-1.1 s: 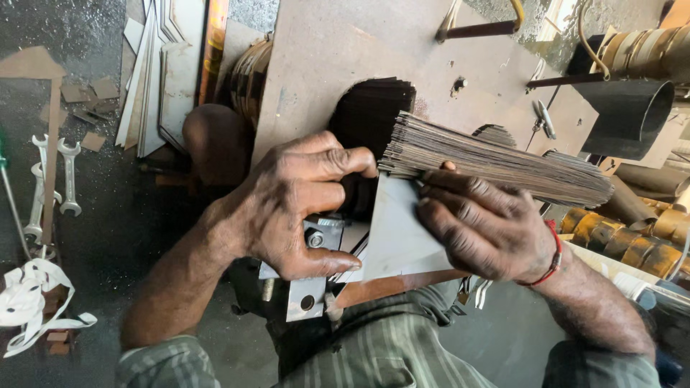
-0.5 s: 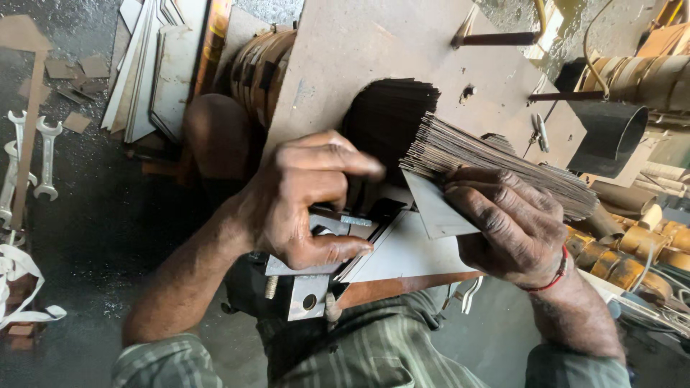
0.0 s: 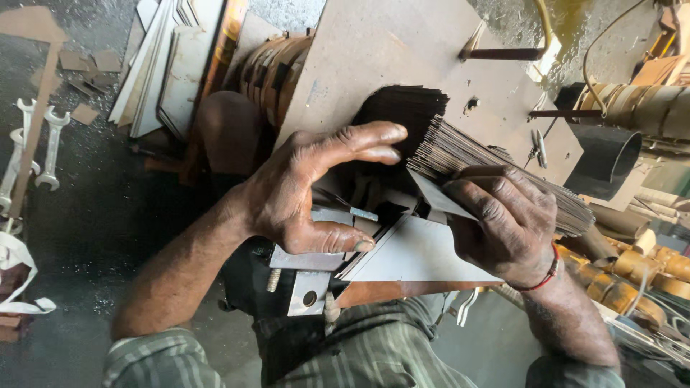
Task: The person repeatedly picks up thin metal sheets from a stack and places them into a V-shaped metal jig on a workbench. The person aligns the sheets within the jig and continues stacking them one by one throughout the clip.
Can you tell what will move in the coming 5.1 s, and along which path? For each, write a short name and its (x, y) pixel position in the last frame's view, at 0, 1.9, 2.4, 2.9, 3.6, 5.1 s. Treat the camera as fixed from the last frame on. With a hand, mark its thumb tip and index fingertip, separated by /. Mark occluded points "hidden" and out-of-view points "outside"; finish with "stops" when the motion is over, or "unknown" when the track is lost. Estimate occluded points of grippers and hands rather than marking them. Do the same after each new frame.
thin V-notched metal sheet: (442, 198) (545, 244) (573, 250) (597, 256) (614, 255) (514, 220)
steel knife with dark handle: hidden (625, 297) hidden hidden (552, 256) (552, 246)
right hand: (452, 198)/(451, 177) (579, 264)/(598, 260) unknown

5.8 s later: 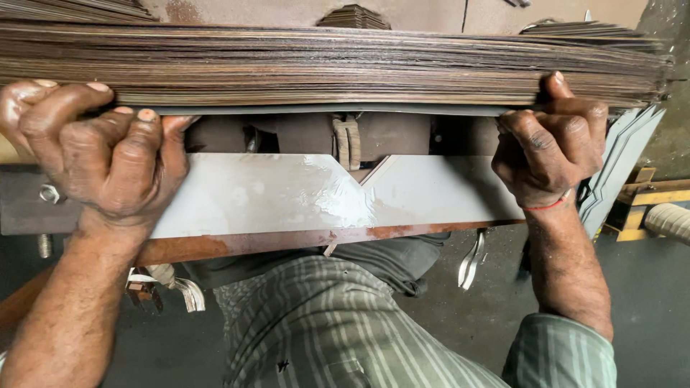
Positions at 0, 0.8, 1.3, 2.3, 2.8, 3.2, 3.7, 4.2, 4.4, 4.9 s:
thin V-notched metal sheet: (356, 205) (356, 205) (353, 206) (348, 232) (439, 171) (438, 127) (423, 132) (514, 129) (521, 131) (520, 130)
left hand: (183, 126)/(145, 133) (188, 123)/(163, 129) (325, 254)/(348, 191) (301, 272)/(334, 204) (385, 178)/(419, 118) (481, 139)/(477, 143) (479, 177)/(494, 153) (540, 105)/(585, 97) (528, 121)/(583, 89) (534, 104)/(580, 97)
right hand: (521, 109)/(502, 115) (531, 100)/(515, 108) (380, 257)/(380, 195) (440, 267)/(403, 218) (578, 201)/(584, 198) (575, 121)/(633, 122) (574, 124)/(598, 121) (570, 124)/(599, 117) (581, 138)/(605, 116) (577, 137)/(599, 114)

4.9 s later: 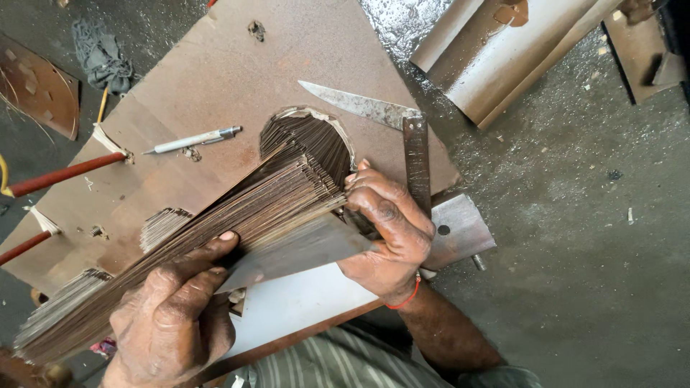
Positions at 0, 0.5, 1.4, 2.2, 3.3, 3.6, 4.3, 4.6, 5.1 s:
thin V-notched metal sheet: (280, 255) (275, 258) (292, 251) (184, 299) (181, 298) (186, 296) (194, 292) (190, 294) (194, 287)
left hand: (214, 277)/(215, 272) (208, 279)/(211, 272) (224, 273)/(232, 270) (160, 323)/(138, 338) (122, 328)/(120, 342) (131, 326)/(115, 341) (132, 324)/(130, 332) (134, 323)/(122, 340) (142, 315)/(127, 326)
right hand: (329, 239)/(351, 194) (324, 240)/(347, 199) (334, 226)/(348, 198) (377, 234)/(349, 222) (348, 257)/(332, 217) (359, 252)/(338, 220) (365, 234)/(338, 220) (362, 223)/(332, 217) (359, 203)/(327, 210)

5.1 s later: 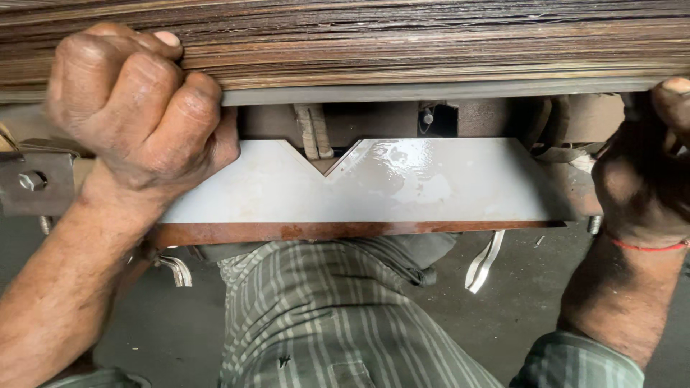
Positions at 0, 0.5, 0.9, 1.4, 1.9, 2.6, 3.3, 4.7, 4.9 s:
thin V-notched metal sheet: (350, 94) (321, 91) (310, 85) (314, 82) hidden hidden hidden hidden hidden
thin V-notched metal sheet: (329, 199) (329, 199) (329, 199) (329, 199) (329, 199) (339, 184) (235, 207) outside outside
left hand: (223, 90)/(199, 93) (136, 108)/(134, 112) (129, 102)/(137, 109) (135, 109)/(148, 118) (197, 180)/(187, 162) (302, 213)/(316, 148) (90, 245)/(74, 223) (75, 224)/(12, 182) (64, 234)/(32, 208)
right hand: (638, 104)/(657, 86) (608, 93)/(640, 94) (575, 83)/(597, 87) (556, 81)/(570, 94) (362, 222)/(371, 165) (381, 213)/(367, 133) (437, 217)/(400, 181) outside outside

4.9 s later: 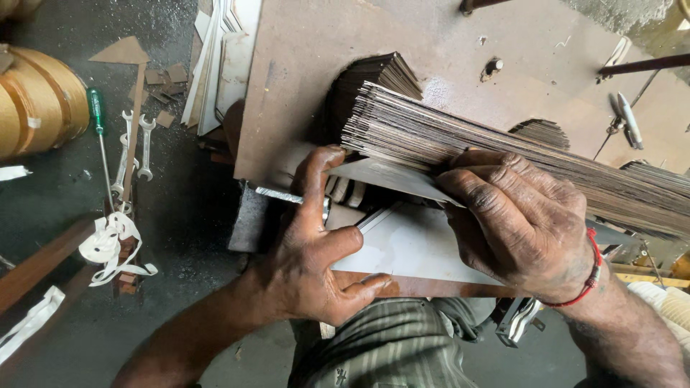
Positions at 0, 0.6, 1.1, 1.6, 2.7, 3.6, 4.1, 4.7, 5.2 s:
thin V-notched metal sheet: (410, 181) (401, 184) (389, 179) (381, 172) (501, 203) (511, 206) (568, 217) (589, 228) (598, 233)
steel knife with dark handle: (643, 258) (643, 258) (643, 258) (643, 258) (643, 258) (643, 258) (643, 258) (601, 295) (561, 247)
left hand: (386, 284)/(343, 255) (379, 275)/(347, 250) (383, 277)/(361, 246) (378, 254)/(360, 233) (263, 187)/(268, 152) (385, 242)/(381, 216) (496, 209)/(523, 210) (535, 203)/(554, 211) (548, 207)/(564, 215)
right hand: (460, 199)/(448, 171) (461, 199)/(446, 175) (448, 190)/(429, 171) (438, 189)/(425, 162) (621, 233)/(612, 214) (605, 235)/(615, 221) unknown

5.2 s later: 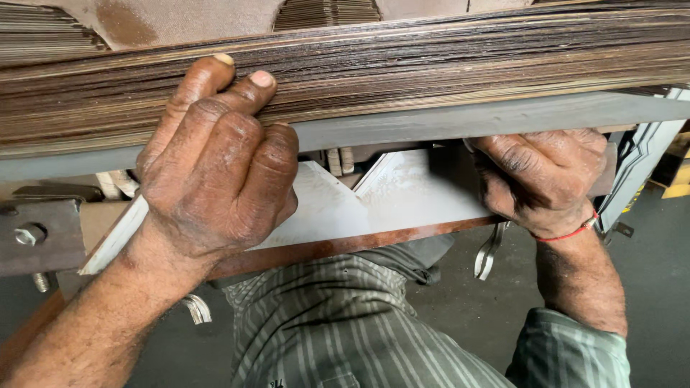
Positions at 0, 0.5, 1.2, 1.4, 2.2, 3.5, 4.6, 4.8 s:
thin V-notched metal sheet: (377, 128) (377, 127) (362, 118) (356, 116) (329, 111) hidden hidden hidden
thin V-notched metal sheet: (356, 213) (356, 213) (356, 213) (356, 213) (356, 213) (356, 182) (327, 179) (348, 168)
steel knife with dark handle: (470, 145) (427, 144) (653, 181) (688, 110) hidden (641, 107) stops
left hand: (261, 119)/(278, 124) (267, 115)/(282, 123) (272, 99)/(283, 111) (271, 118)/(272, 116) (77, 152)/(40, 149) (326, 250)/(345, 182) (207, 230)/(264, 178) (243, 206)/(286, 154)
right hand: (482, 150)/(476, 129) (435, 185)/(437, 151) (610, 196)/(616, 151) (678, 51)/(679, 41) (539, 84)/(510, 88) (383, 242)/(374, 180) (510, 233)/(505, 210) (545, 220)/(559, 216)

